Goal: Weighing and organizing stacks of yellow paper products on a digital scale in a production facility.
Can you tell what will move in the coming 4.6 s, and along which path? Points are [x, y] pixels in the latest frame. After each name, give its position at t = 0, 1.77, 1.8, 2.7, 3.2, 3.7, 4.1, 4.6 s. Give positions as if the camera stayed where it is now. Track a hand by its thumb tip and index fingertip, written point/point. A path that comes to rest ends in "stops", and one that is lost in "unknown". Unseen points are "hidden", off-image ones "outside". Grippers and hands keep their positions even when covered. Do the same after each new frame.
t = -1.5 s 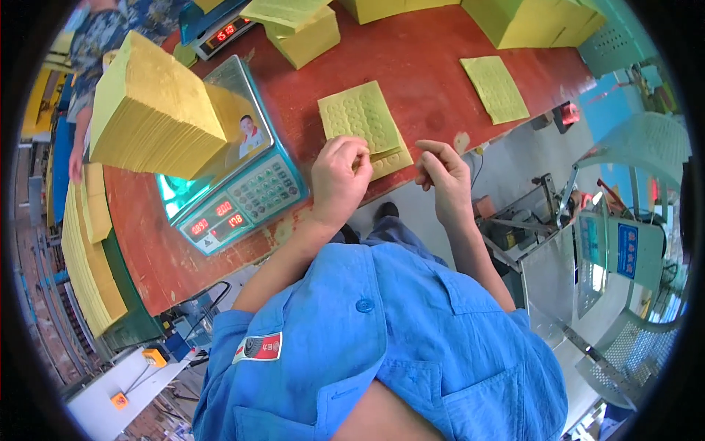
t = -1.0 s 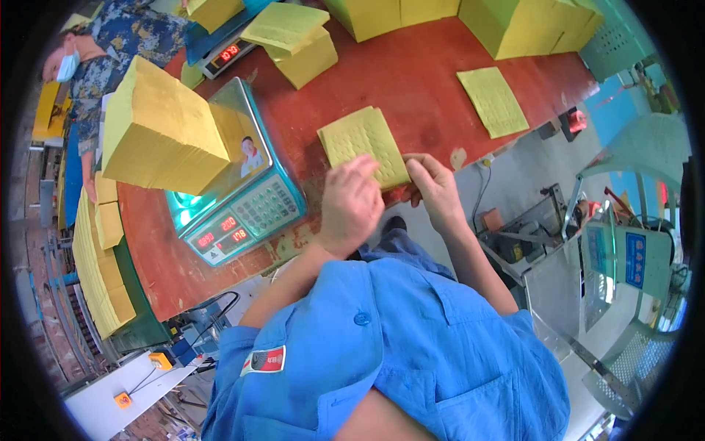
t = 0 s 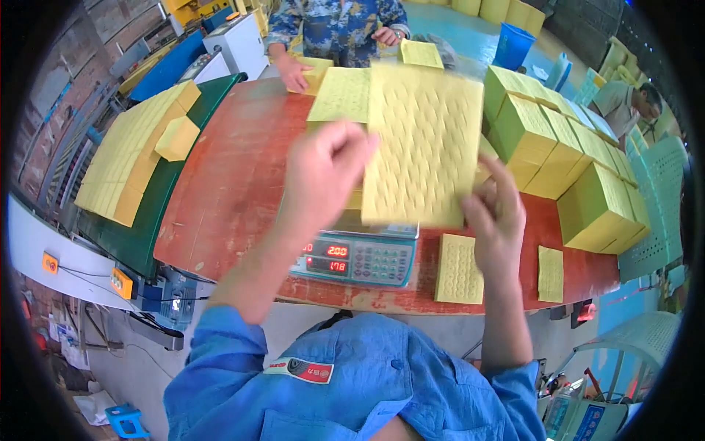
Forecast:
tall stack of yellow paper: [339, 110] [339, 110] [339, 110] [353, 138] [369, 169] [398, 191] [508, 199] [540, 192]
left hand: [372, 143]/[363, 160] [305, 93]/[304, 89] [300, 94]/[298, 88] [338, 91]/[348, 104] [352, 123]/[366, 139] [380, 145]/[396, 159] [498, 162]/[500, 172] [547, 171]/[543, 181]
right hand: [466, 200]/[474, 162] [427, 146]/[429, 124] [437, 147]/[438, 126] [392, 152]/[393, 139] [415, 250]/[405, 244] [427, 248]/[410, 241] [525, 236]/[511, 230] [553, 225]/[540, 223]

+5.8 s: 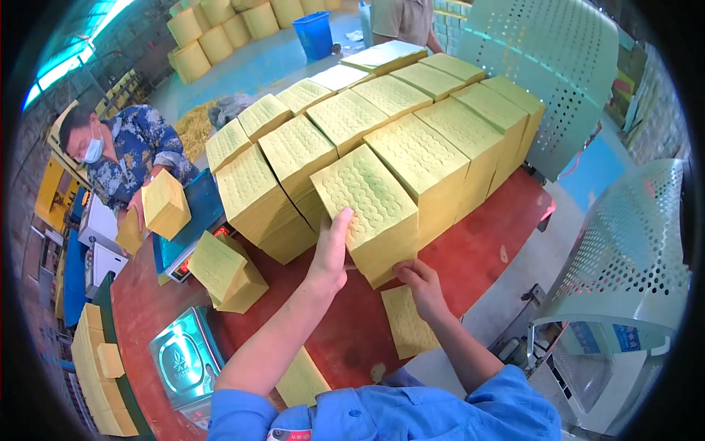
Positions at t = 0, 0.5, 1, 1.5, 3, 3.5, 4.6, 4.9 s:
short stack of yellow paper: [110, 361] [110, 361] [110, 361] [110, 361] [107, 366] [117, 357] [171, 430] [181, 436]
left hand: [343, 211]/[348, 206] [305, 274]/[298, 254] [300, 387]/[287, 373] [326, 394]/[307, 372] [112, 379]/[108, 377] [112, 361]/[115, 356] outside outside/[201, 438]
right hand: [403, 273]/[397, 271] [425, 287]/[422, 274] [403, 334]/[398, 315] [399, 327]/[395, 308] [175, 426]/[172, 421] [182, 427]/[181, 422] [186, 423]/[171, 405] [192, 432]/[185, 415]

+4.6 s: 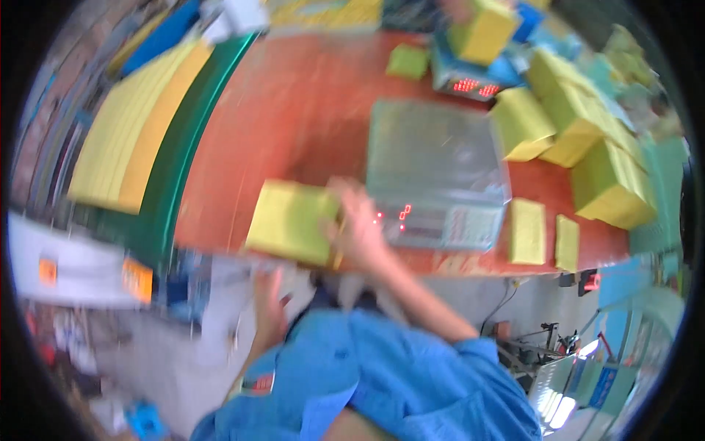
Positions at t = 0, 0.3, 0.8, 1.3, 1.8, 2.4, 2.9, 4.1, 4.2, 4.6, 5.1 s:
short stack of yellow paper: [295, 223] [296, 239] [286, 249] [362, 215] [452, 166] [416, 133] [424, 148] [447, 139] stops
left hand: [279, 272]/[271, 259] [279, 263]/[292, 258] [263, 268]/[271, 254] [314, 205]/[341, 199] [425, 162]/[432, 146] [387, 141]/[380, 122] [429, 218]/[434, 175] [149, 296]/[140, 285] [148, 295]/[140, 284] [152, 300]/[143, 289] [154, 295]/[150, 288]
right hand: [325, 224]/[335, 187] [322, 242]/[329, 213] [351, 271]/[342, 268] [388, 242]/[383, 219] [501, 175]/[504, 151] [415, 130]/[424, 110] [413, 127]/[408, 95] [154, 265]/[148, 260] [151, 270]/[146, 267] [173, 283]/[168, 279] [154, 300]/[144, 290]

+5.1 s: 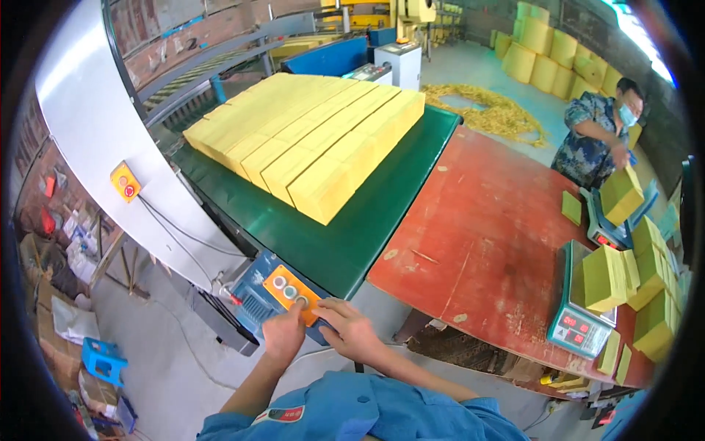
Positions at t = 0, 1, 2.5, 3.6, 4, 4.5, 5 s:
short stack of embossed yellow paper: [322, 196] [322, 196] [322, 196] [322, 196] [426, 257] [455, 297] [460, 312]
left hand: [299, 314]/[300, 304] [304, 310]/[306, 299] [300, 307]/[302, 296] [454, 254]/[458, 238] [467, 243]/[465, 226] [485, 289]/[490, 271] [486, 313]/[498, 293]
right hand: [325, 327]/[318, 311] [308, 316]/[306, 295] [303, 315]/[302, 294] [470, 300]/[481, 284] [479, 283]/[484, 267] [475, 336]/[480, 323] [473, 341]/[463, 330]

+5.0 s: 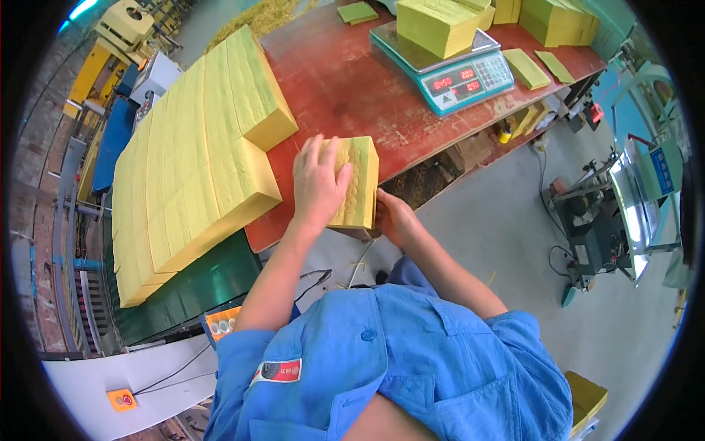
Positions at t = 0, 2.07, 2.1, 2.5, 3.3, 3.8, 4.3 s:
short stack of embossed yellow paper: [346, 183] [369, 94] [369, 98] [400, 117] [427, 93] [394, 95] [401, 120]
left hand: [345, 167]/[334, 142] [447, 26]/[438, 13] [446, 29]/[436, 16] [441, 55]/[424, 43] [429, 60]/[403, 46] [411, 53]/[384, 38] [422, 56]/[376, 28]
right hand: [379, 190]/[362, 192] [469, 48]/[448, 14] [471, 51]/[450, 16] [501, 57]/[484, 24] [512, 48]/[500, 20] [483, 54]/[468, 26] [463, 88]/[432, 73]

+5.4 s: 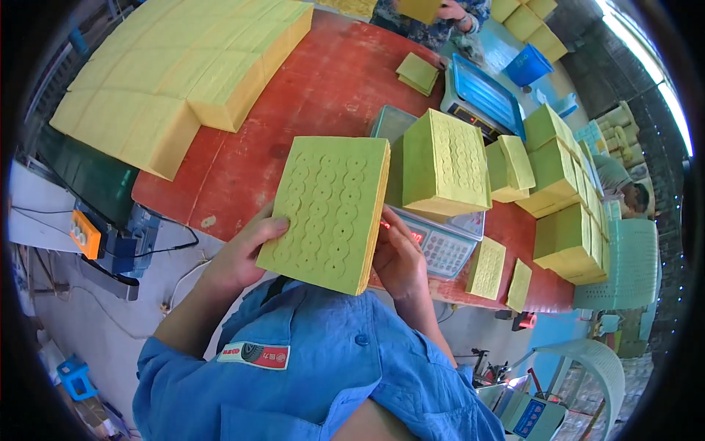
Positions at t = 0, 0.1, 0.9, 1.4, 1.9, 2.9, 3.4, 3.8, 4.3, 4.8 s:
short stack of embossed yellow paper: [326, 213] [327, 209] [482, 129] [477, 131] [474, 202] [518, 188] [472, 148] [474, 136] [482, 136] [465, 140]
left hand: [284, 220]/[307, 196] [283, 215]/[307, 189] [479, 110]/[462, 110] [482, 115]/[460, 111] [465, 175]/[440, 156] [547, 196]/[526, 182] [460, 142]/[467, 145] [444, 101]/[459, 112] [505, 120]/[473, 102] [489, 125]/[457, 111]
right hand: [393, 229]/[376, 204] [397, 225]/[378, 199] [507, 153]/[492, 137] [501, 151]/[486, 136] [483, 251]/[461, 234] [455, 222]/[461, 210] [433, 193]/[431, 174] [483, 170]/[480, 146] [506, 144]/[493, 135] [491, 145]/[478, 133]

